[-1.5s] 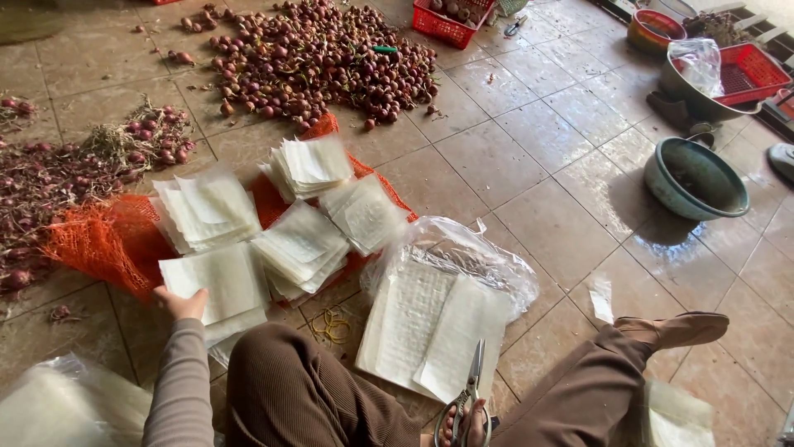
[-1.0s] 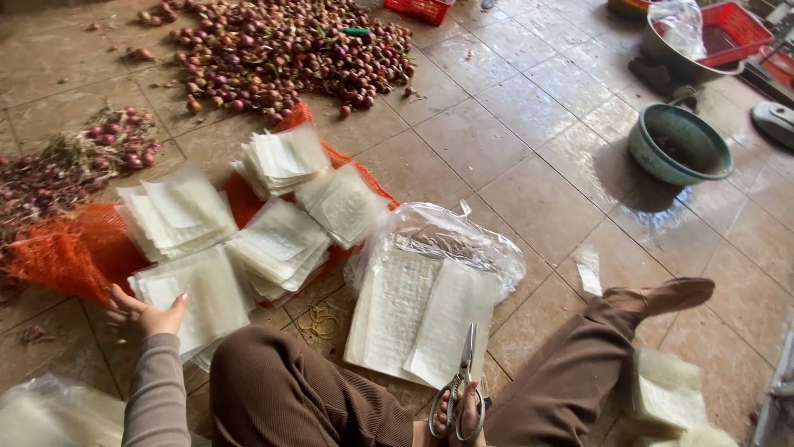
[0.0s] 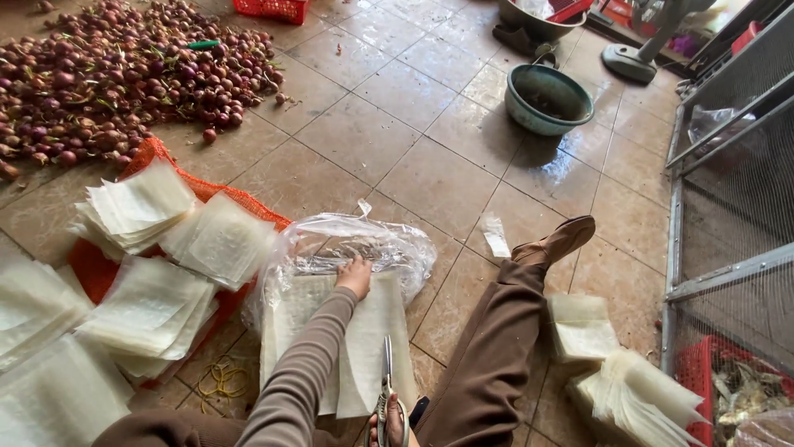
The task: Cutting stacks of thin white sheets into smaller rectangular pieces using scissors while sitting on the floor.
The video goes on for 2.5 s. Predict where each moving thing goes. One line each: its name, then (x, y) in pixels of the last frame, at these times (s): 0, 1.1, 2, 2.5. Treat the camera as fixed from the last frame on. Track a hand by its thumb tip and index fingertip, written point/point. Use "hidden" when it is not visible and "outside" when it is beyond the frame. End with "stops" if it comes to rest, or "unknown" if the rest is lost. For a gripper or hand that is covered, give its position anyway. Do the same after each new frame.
metal scissors: (388, 397) (389, 402) (362, 362) (356, 361)
long rectangular white sheets: (372, 344) (342, 287) (349, 309) (319, 321)
left hand: (368, 288)/(366, 267) (284, 282)/(287, 263) (288, 336)/(292, 311) (288, 349)/(286, 325)
right hand: (398, 393)/(379, 395) (395, 398)/(373, 404) (371, 383)/(347, 385) (365, 352)/(345, 381)

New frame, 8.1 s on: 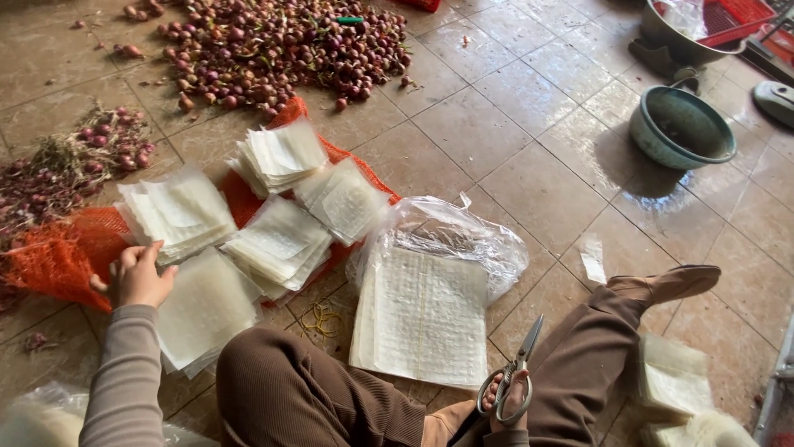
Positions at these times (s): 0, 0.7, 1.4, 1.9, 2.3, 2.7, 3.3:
metal scissors: (514, 372) (518, 325) hidden hidden (508, 351) (508, 351) hidden
stack of large white sheets: (422, 318) (422, 318) (448, 325) (517, 326) (603, 336) (551, 256) (427, 292)
clear plastic bag: (447, 236) (447, 236) (451, 232) (445, 221) (471, 243) (415, 279) (516, 301)
left hand: (175, 266)/(162, 244) (445, 267)/(446, 271) (461, 281)/(463, 282) (471, 211)/(467, 218) (455, 258)/(459, 267) (440, 345)/(443, 341) (379, 329)/(372, 326)
right hand: (524, 418)/(493, 425) (504, 335)/(526, 335) (468, 298)/(480, 284) (538, 290)/(524, 264) (654, 321)/(634, 280) (635, 268)/(638, 260) (430, 331)/(423, 330)

